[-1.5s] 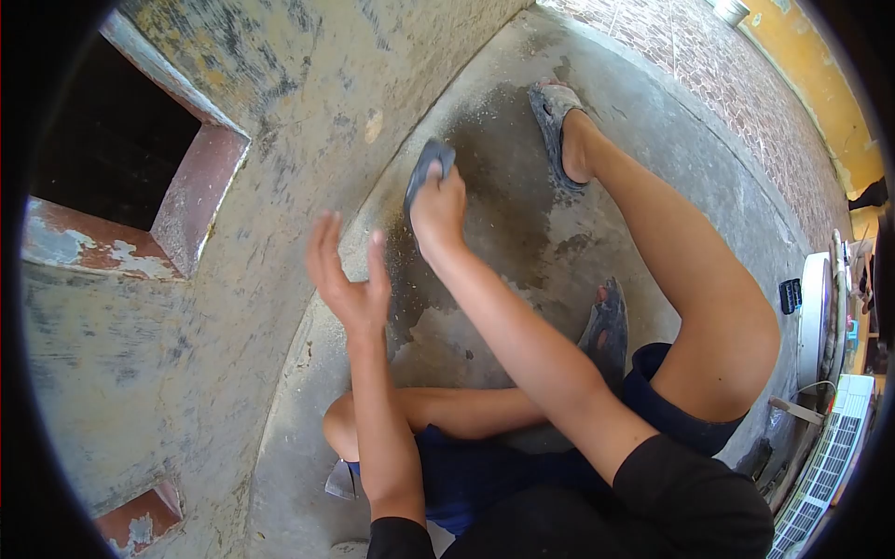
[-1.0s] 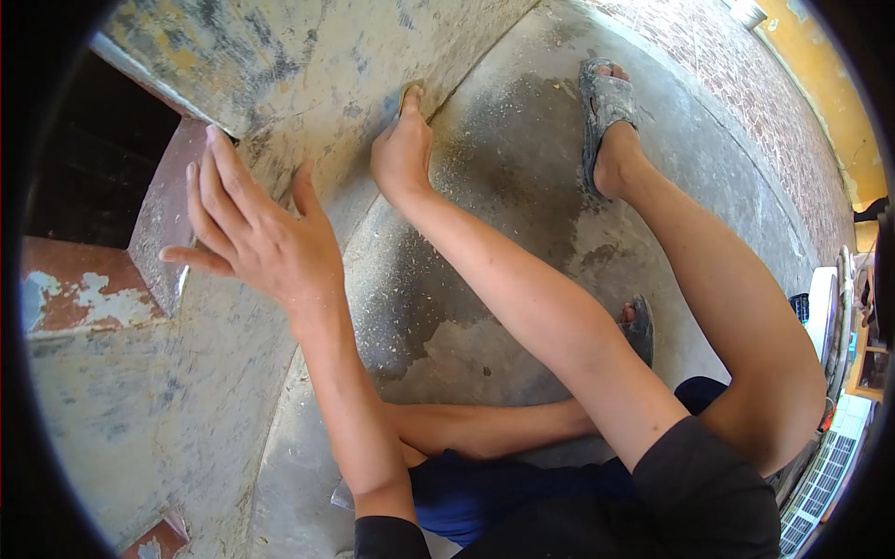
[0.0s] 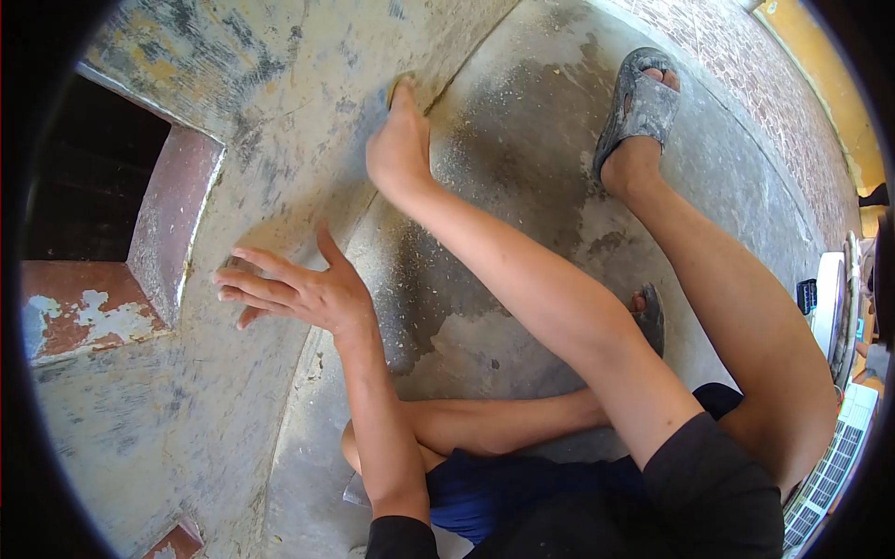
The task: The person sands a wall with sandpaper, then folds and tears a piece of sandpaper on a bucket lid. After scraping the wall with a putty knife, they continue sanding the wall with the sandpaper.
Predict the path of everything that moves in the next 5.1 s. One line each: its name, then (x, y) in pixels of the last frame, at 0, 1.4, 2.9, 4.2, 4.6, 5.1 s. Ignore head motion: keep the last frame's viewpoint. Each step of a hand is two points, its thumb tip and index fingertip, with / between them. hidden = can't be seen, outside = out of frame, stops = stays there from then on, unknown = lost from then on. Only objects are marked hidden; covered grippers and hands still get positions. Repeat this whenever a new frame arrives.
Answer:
dark gray sandpaper with yellow printed back: (394, 95) (411, 79) (394, 87) (401, 60) (387, 84) (388, 107)
right hand: (395, 121)/(412, 79) (402, 121)/(412, 90) (397, 112)/(405, 61) (397, 105)/(410, 55) (402, 96)/(405, 39) (405, 123)/(412, 72)

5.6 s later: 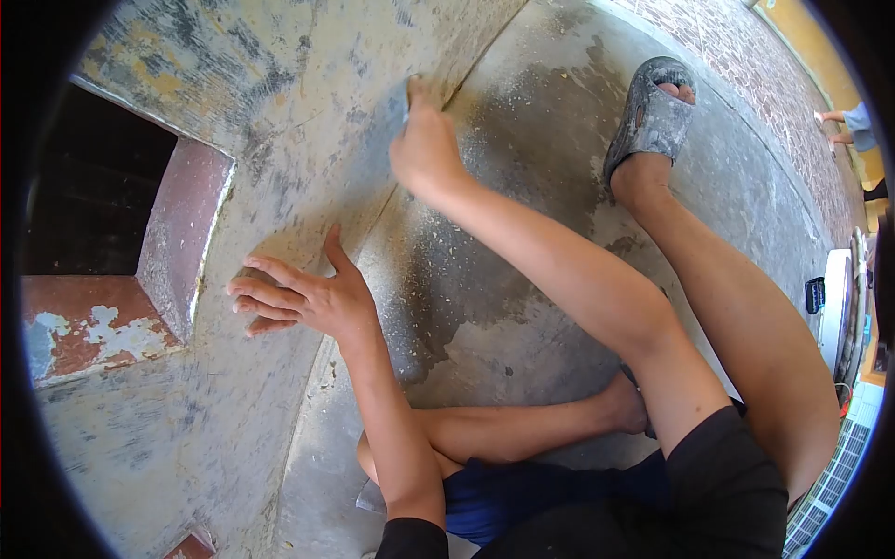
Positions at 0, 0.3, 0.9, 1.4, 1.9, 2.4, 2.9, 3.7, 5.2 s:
dark gray sandpaper with yellow printed back: (408, 106) (417, 105) (424, 114) (405, 136) (397, 133) (388, 147) (405, 162) (429, 143) (448, 338)
right hand: (412, 142)/(416, 105) (425, 113)/(430, 73) (432, 123)/(436, 89) (417, 136)/(420, 99) (409, 140)/(419, 100) (401, 151)/(408, 119) (413, 148)/(417, 124) (430, 133)/(429, 115) (452, 318)/(443, 303)

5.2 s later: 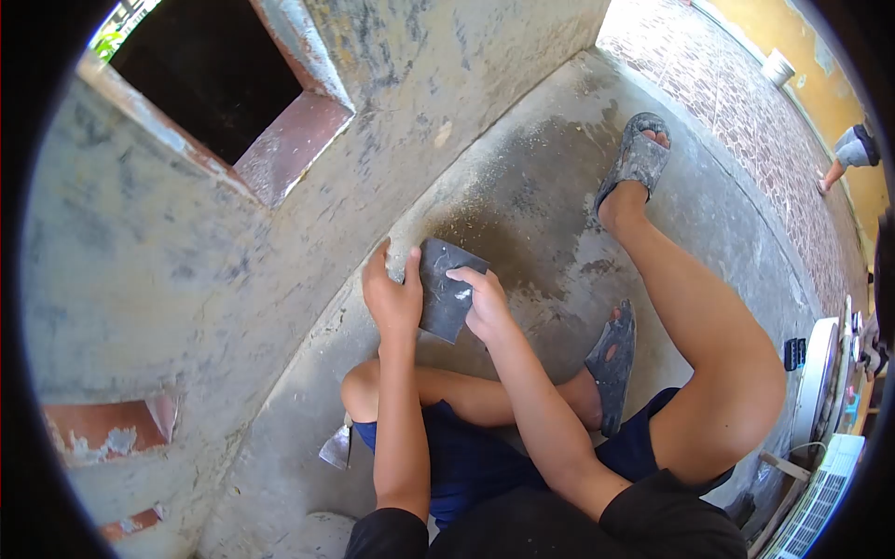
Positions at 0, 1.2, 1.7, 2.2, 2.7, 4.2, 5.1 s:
dark gray sandpaper with yellow printed back: (447, 286) (285, 451) (272, 462) (363, 328) (459, 230) stops
putty knife with pale handle: (338, 443) (331, 457) (301, 435) (414, 249) (503, 118) (490, 116) (503, 115)
left hand: (406, 253)/(382, 237) (272, 466)/(275, 474) (260, 481)/(263, 477) (328, 331)/(326, 321) (431, 202)/(418, 186) (372, 192)/(322, 182) (373, 195)/(326, 182)
right hand: (454, 270)/(450, 261) (342, 445)/(342, 440) (324, 428)/(319, 419) (453, 246)/(452, 243) (514, 116)/(514, 113) (494, 120)/(500, 116) (505, 118)/(512, 113)

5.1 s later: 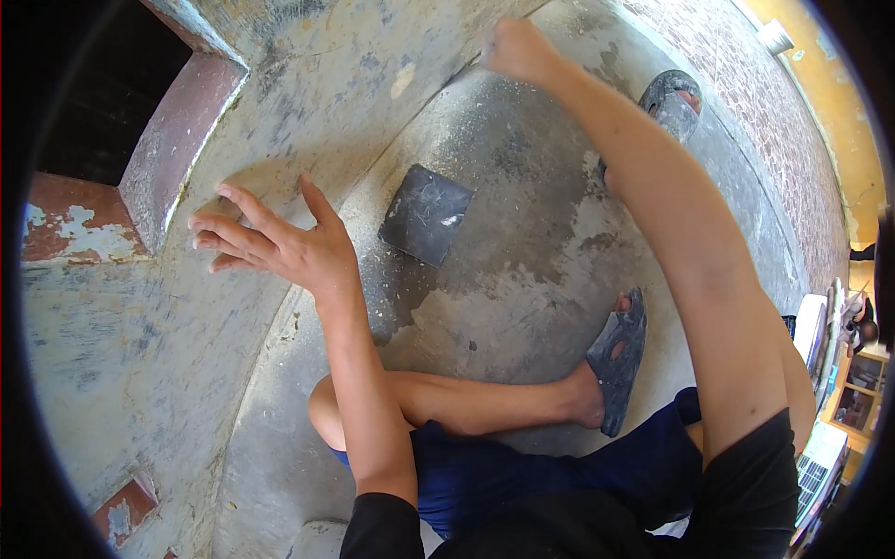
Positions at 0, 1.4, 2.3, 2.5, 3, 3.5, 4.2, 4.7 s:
dark gray sandpaper with yellow printed back: (425, 215) (425, 215) (440, 210) (440, 210) (439, 221) (422, 233) (435, 279) (492, 271)
putty knife with pale handle: (487, 53) (489, 34) (494, 172) (496, 172) (510, 184) (449, 207) stops
left hand: (305, 181)/(228, 184) (305, 178)/(225, 179) (424, 210)/(401, 184) (427, 209)/(393, 175) (424, 215)/(386, 186) (398, 218)/(396, 205) (341, 240)/(319, 232) (252, 173)/(192, 129)
right hand: (489, 56)/(496, 51) (493, 38)/(501, 33) (501, 200)/(514, 191) (504, 206)/(516, 195) (512, 222)/(528, 214) (470, 243)/(463, 238) (441, 251)/(429, 242) (494, 243)/(485, 228)

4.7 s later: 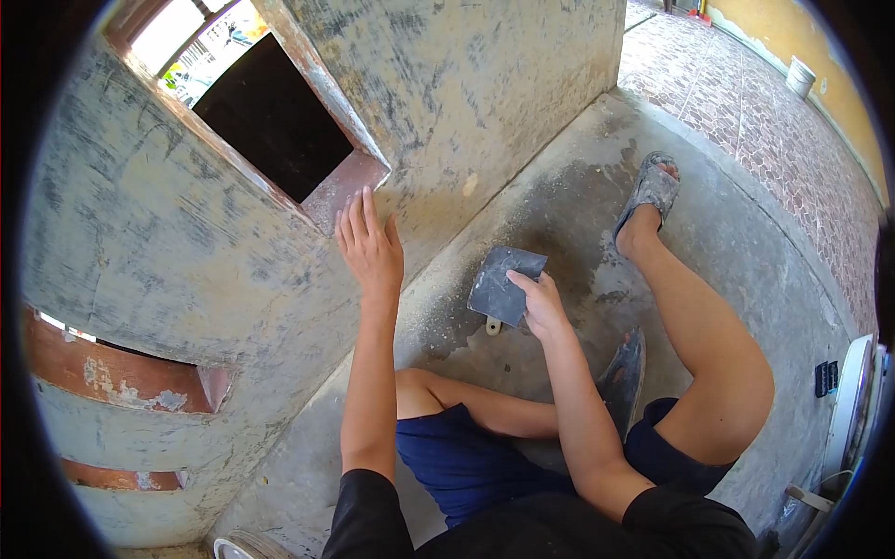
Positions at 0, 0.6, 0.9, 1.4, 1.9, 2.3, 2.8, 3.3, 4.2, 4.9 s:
dark gray sandpaper with yellow printed back: (505, 285) (504, 285) (494, 290) (459, 306) (405, 351) (382, 389) (357, 470) (350, 462) (266, 501) (232, 433)
white bucket with lid: (255, 546) (255, 546) (255, 546) (255, 546) (255, 546) (255, 546) (255, 546) (255, 546) outside (251, 510)
left hand: (390, 214)/(370, 188) (362, 227)/(365, 194) (362, 223)/(364, 195) (365, 230)/(357, 202) (343, 395)/(332, 384) (376, 460)/(361, 454) (385, 472)/(370, 466) (262, 536)/(237, 539) (288, 553)/(276, 554) (288, 536)/(264, 536)
right hand: (510, 273)/(508, 267) (510, 276)/(506, 270) (500, 281)/(497, 276) (466, 295)/(466, 290) (410, 338)/(409, 332) (386, 375)/(381, 370) (352, 452)/(351, 449) (345, 443)/(345, 437) (253, 469)/(257, 459) (244, 449)/(254, 426)

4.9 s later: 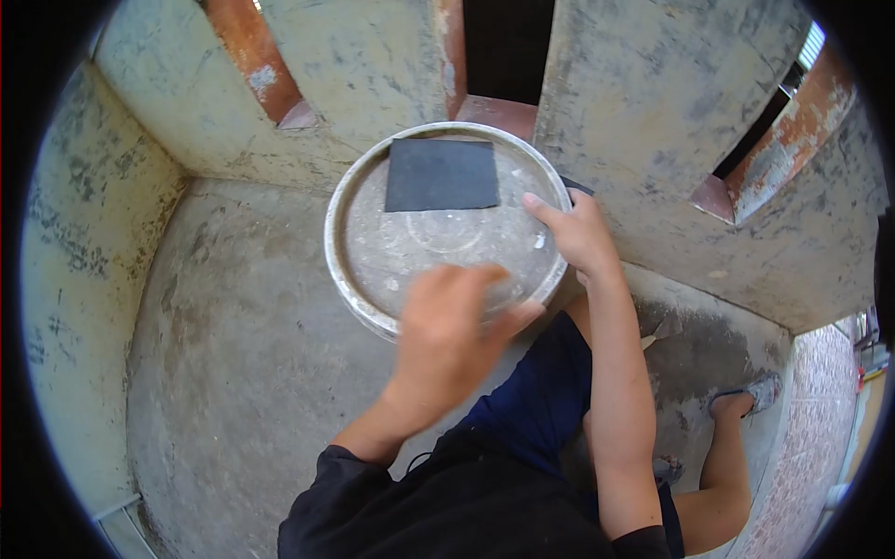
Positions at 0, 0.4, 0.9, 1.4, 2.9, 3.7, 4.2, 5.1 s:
dark gray sandpaper with yellow printed back: (576, 189) (577, 187) (576, 187) (544, 158) (457, 252) (462, 249) (441, 245) (431, 256)
white bucket with lid: (447, 233) (461, 237) (464, 238) (454, 228) (450, 214) (462, 221) (441, 226) (441, 224)
left hand: (516, 308)/(501, 280) (340, 221)/(318, 215) (306, 243)/(336, 228) (418, 367)/(405, 354) (381, 316)/(391, 288) (384, 315)/(393, 296) (382, 310)/(384, 288) (425, 388)/(412, 365)
right hand: (528, 199)/(535, 198) (543, 191)/(549, 200) (544, 190)/(546, 202) (542, 196)/(539, 156) (429, 344)/(440, 312) (417, 351)/(439, 320) (409, 337)/(409, 308) (414, 345)/(421, 324)

